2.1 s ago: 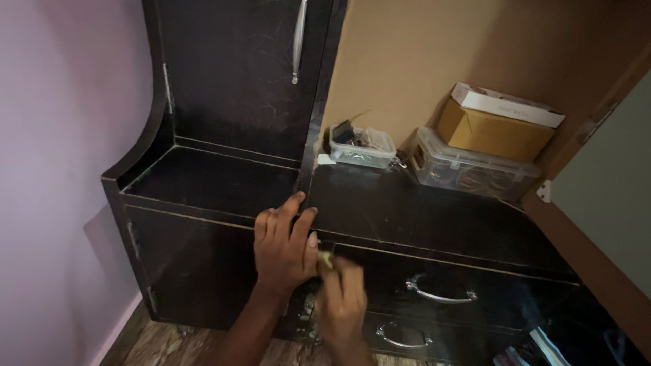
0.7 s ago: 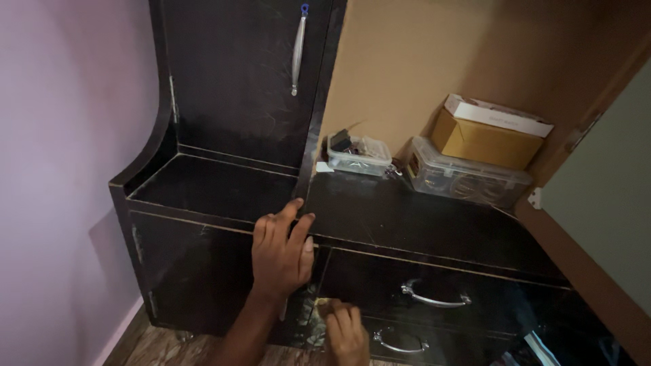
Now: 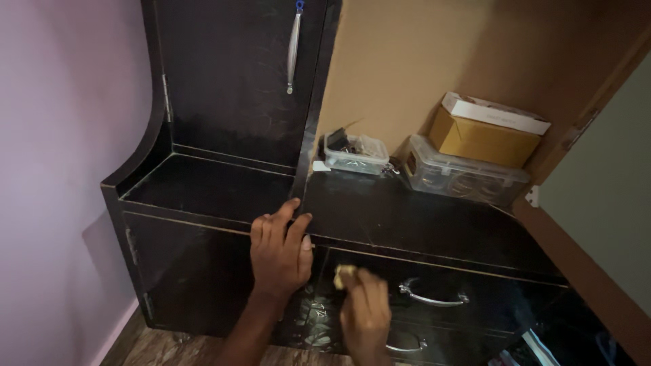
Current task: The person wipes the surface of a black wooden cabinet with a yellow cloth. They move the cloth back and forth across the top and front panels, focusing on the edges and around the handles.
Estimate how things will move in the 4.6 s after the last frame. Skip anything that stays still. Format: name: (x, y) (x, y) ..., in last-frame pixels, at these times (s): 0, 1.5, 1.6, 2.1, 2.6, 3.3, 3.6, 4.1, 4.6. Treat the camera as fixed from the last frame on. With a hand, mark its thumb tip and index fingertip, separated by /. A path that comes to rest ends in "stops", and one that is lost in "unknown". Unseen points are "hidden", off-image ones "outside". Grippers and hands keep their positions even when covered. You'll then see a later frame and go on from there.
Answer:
yellow cloth: (345, 274) (355, 311) (355, 310) (367, 267) (380, 267) (368, 310) (370, 309) (389, 268) (381, 285)
right hand: (356, 289)/(351, 277) (364, 318)/(358, 307) (364, 317)/(357, 308) (379, 276)/(370, 266) (393, 276)/(386, 269) (375, 316)/(371, 311) (379, 315)/(370, 305) (401, 277)/(393, 269) (394, 294)/(387, 284)

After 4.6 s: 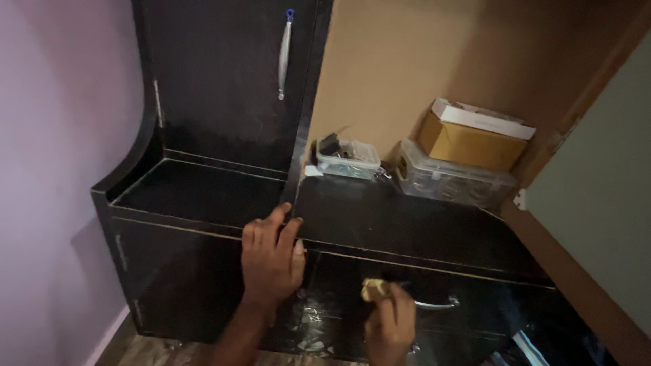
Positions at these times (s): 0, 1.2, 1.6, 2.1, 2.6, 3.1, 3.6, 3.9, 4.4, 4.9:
yellow cloth: (373, 289) (388, 303) (439, 320) (368, 317) (386, 322) (315, 229) (449, 242) (325, 231) (387, 250) (368, 259)
left hand: (298, 241)/(296, 218) (305, 237)/(299, 219) (305, 238)/(300, 220) (305, 240)/(298, 222) (304, 240)/(300, 222) (303, 240)/(297, 222) (302, 241)/(295, 223) (301, 242)/(294, 223) (302, 245)/(297, 220) (357, 280)/(365, 260)
right hand: (386, 298)/(379, 288) (385, 320)/(395, 305) (434, 340)/(440, 317) (368, 328)/(360, 312) (391, 344)/(389, 326) (323, 254)/(326, 229) (438, 251)/(460, 235) (305, 270)/(320, 240) (351, 286)/(393, 249) (410, 302)/(415, 282)

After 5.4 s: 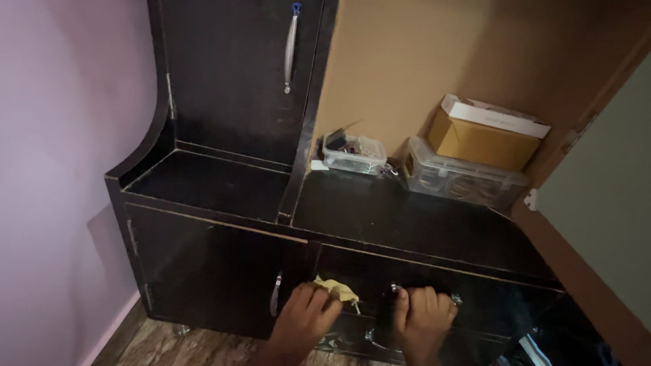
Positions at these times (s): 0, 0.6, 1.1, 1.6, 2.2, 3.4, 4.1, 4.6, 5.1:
yellow cloth: (337, 290) (338, 310) (344, 253) (335, 286) (339, 308) (396, 280) (363, 271) (354, 278) (349, 302)
left hand: (336, 303)/(334, 296) (334, 323)/(333, 317) (335, 267)/(336, 259) (331, 295)/(329, 287) (334, 318)/(333, 312) (387, 296)/(389, 289) (357, 284)/(353, 280) (353, 292)/(353, 280) (353, 318)/(354, 308)

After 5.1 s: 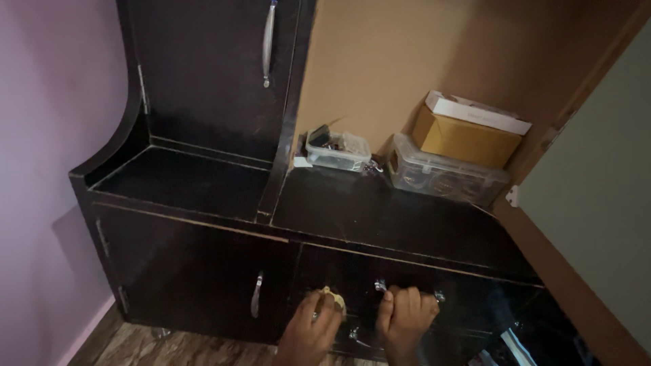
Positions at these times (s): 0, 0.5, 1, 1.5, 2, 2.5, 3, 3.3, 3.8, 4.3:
yellow cloth: (332, 300) (335, 286) (313, 247) (318, 285) (323, 300) (331, 276) (303, 252) (331, 291) (315, 255) (305, 251)
left hand: (336, 317)/(337, 306) (339, 309)/(342, 300) (314, 272)/(314, 257) (321, 303)/(321, 289) (327, 320)/(326, 313) (332, 298)/(330, 290) (301, 270)/(299, 262) (332, 312)/(330, 304) (313, 275)/(315, 266) (305, 274)/(304, 267)

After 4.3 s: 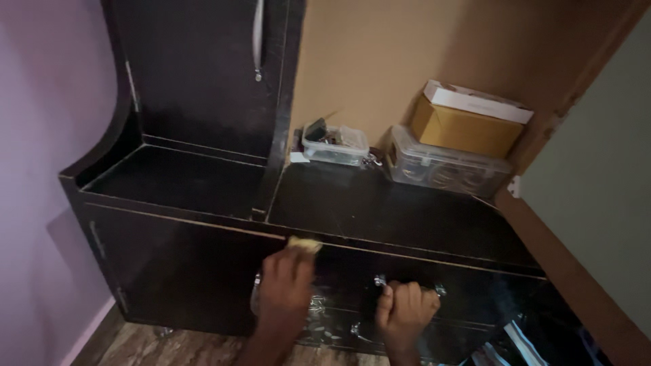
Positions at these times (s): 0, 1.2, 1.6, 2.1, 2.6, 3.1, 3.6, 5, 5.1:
yellow cloth: (304, 246) (309, 294) (360, 262) (345, 301) (399, 252) (316, 256) (373, 273) (267, 250) (267, 246)
left hand: (305, 269)/(304, 262) (314, 312)/(313, 306) (360, 288)/(360, 278) (353, 328)/(348, 320) (400, 279)/(402, 272) (319, 274)/(318, 271) (381, 292)/(380, 284) (276, 264)/(271, 250) (274, 260)/(273, 245)

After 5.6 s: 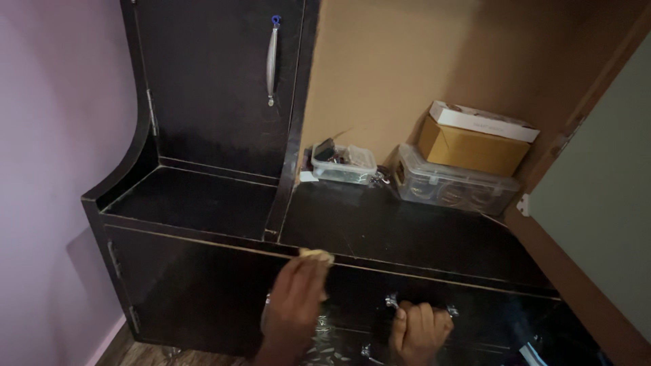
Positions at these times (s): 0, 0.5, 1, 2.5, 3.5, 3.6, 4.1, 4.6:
yellow cloth: (316, 257) (320, 311) (323, 312) (328, 300) (314, 301) (319, 272) (316, 317) (346, 300)
left hand: (322, 274)/(322, 261) (328, 323)/(327, 313) (327, 332)/(327, 319) (331, 318)/(333, 310) (318, 325)/(318, 313) (320, 292)/(320, 284) (322, 338)/(321, 326) (345, 321)/(347, 313)

